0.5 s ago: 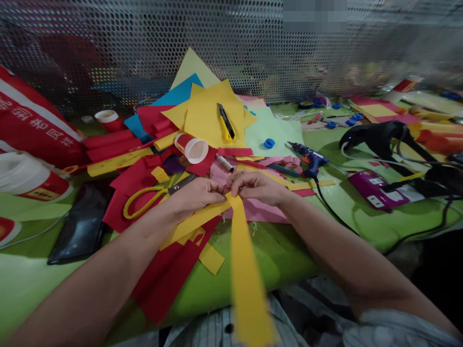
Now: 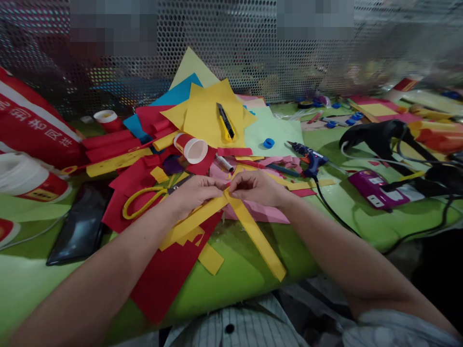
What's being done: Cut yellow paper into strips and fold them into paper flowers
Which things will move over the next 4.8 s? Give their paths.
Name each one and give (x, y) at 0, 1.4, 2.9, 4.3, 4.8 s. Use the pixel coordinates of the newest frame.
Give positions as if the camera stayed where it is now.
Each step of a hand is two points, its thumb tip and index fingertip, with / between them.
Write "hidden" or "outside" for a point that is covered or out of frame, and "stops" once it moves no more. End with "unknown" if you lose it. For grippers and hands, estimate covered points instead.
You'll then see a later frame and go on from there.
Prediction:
yellow folded paper strip: (228, 197) (225, 182) (228, 175) (230, 178) (227, 174)
left hand: (228, 198)/(234, 194) (225, 175)/(220, 176) (229, 181)/(229, 186) (236, 181)/(234, 180) (228, 176)/(225, 182)
right hand: (230, 197)/(231, 195) (230, 180)/(227, 184) (228, 176)/(236, 188) unknown

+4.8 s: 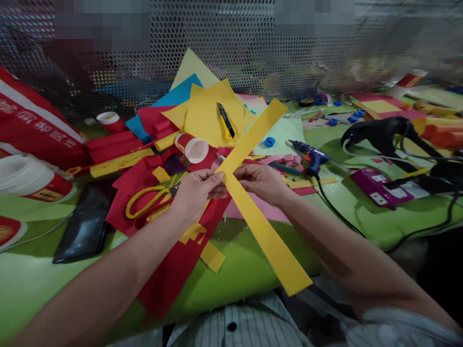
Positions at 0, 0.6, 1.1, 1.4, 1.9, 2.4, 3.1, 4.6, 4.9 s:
yellow folded paper strip: (227, 173) (228, 174) (229, 176) (229, 175) (228, 177) (224, 178) (227, 179) (230, 182) (230, 183)
left hand: (228, 175)/(225, 180) (235, 180)/(234, 180) (234, 177)/(233, 182) (232, 178)/(231, 183) (229, 177)/(227, 180) (227, 172)/(225, 176) (229, 176)/(225, 175) (234, 185)/(237, 184) (234, 184)/(233, 182)
right hand: (229, 185)/(230, 184) (229, 178)/(234, 182) (228, 178)/(237, 184) (228, 178)/(233, 181) (232, 177)/(234, 174) (237, 181)/(223, 181) (235, 168)/(236, 174) (229, 175)/(236, 184) (228, 177)/(233, 183)

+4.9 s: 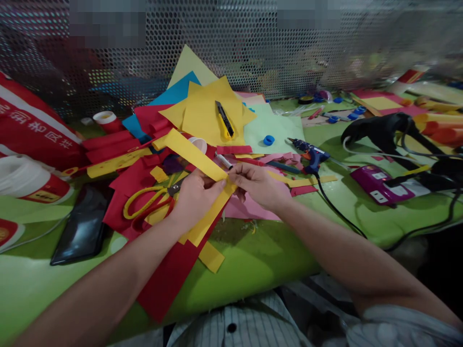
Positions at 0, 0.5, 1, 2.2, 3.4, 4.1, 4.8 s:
yellow folded paper strip: (228, 182) (229, 188) (228, 191) (227, 174) (226, 173) (227, 178) (225, 179)
left hand: (232, 184)/(231, 181) (230, 183)/(226, 179) (230, 185)/(229, 182) (228, 174)/(225, 182) (230, 176)/(225, 181) (231, 177)/(231, 181) (227, 174)/(229, 181)
right hand: (226, 177)/(232, 182) (228, 177)/(230, 182) (229, 186)/(234, 191) (228, 175)/(233, 182) (228, 174)/(225, 173) (226, 180)/(228, 179) (236, 179)/(222, 176)

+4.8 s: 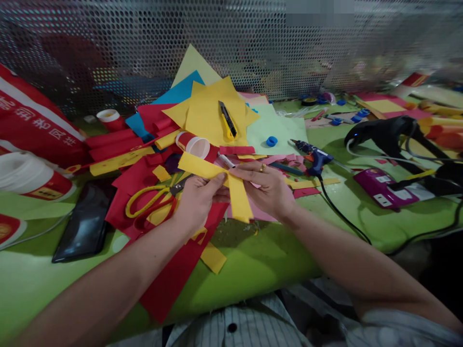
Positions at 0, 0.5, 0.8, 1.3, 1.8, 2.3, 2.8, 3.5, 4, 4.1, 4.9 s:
yellow folded paper strip: (229, 179) (224, 180) (226, 180) (230, 181) (234, 184) (237, 189) (235, 192) (233, 193) (233, 194) (231, 185) (234, 173)
left hand: (231, 174)/(232, 181) (229, 172)/(229, 178) (235, 178)/(234, 172) (240, 184)/(239, 185) (238, 185)/(231, 180) (231, 191)/(237, 185) (233, 189)/(240, 187) (232, 190)/(234, 187) (234, 189)/(234, 192) (232, 182)/(226, 186) (233, 181)/(228, 182)
right hand: (240, 179)/(226, 176) (234, 187)/(218, 174) (237, 183)/(221, 175) (232, 177)/(236, 183) (233, 176)/(237, 183) (234, 180)/(236, 183) (234, 185)/(235, 185) (233, 184)/(230, 188) (235, 182)/(233, 187) (240, 179)/(231, 181) (233, 174)/(237, 182)

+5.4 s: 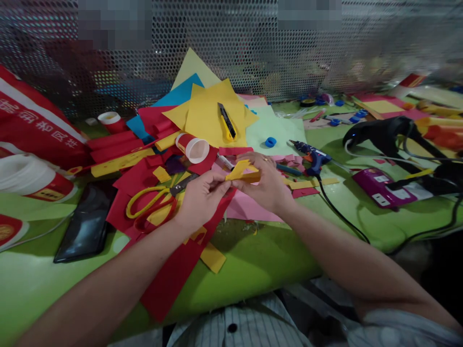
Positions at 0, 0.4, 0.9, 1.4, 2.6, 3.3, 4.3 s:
yellow folded paper strip: (236, 173) (235, 177) (230, 175) (231, 178) (230, 176) (231, 177) (233, 189)
left hand: (231, 184)/(230, 185) (233, 190)/(232, 186) (235, 181)/(225, 180) (240, 189)/(230, 180) (230, 175)/(227, 183) (231, 181)/(224, 178) (233, 183)/(229, 181)
right hand: (229, 179)/(236, 173) (227, 180)/(243, 191) (245, 178)/(242, 177) (231, 182)/(238, 186) (231, 180)/(237, 179) (230, 183)/(237, 180) (243, 188)/(232, 191)

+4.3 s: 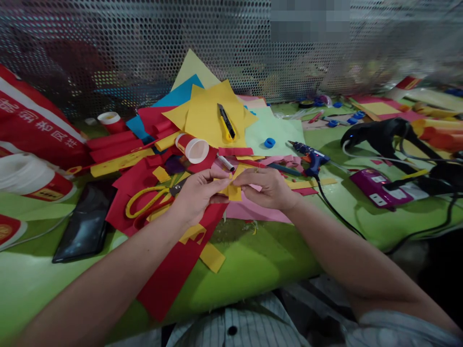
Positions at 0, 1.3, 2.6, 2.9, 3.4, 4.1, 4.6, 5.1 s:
yellow folded paper strip: (232, 189) (233, 187) (231, 185) (227, 179) (228, 176) (236, 188) (228, 175) (222, 187)
left hand: (233, 183)/(229, 181) (237, 181)/(232, 184) (234, 182)/(226, 186) (229, 176)/(220, 182) (232, 181)/(226, 186) (244, 195)/(235, 195) (230, 180)/(227, 182) (230, 190)/(224, 194)
right hand: (243, 188)/(232, 190) (230, 180)/(235, 186) (235, 178)/(232, 180) (234, 186)/(230, 188) (227, 182)/(238, 183) (237, 196)/(240, 180) (229, 185)/(230, 174) (226, 187)/(226, 186)

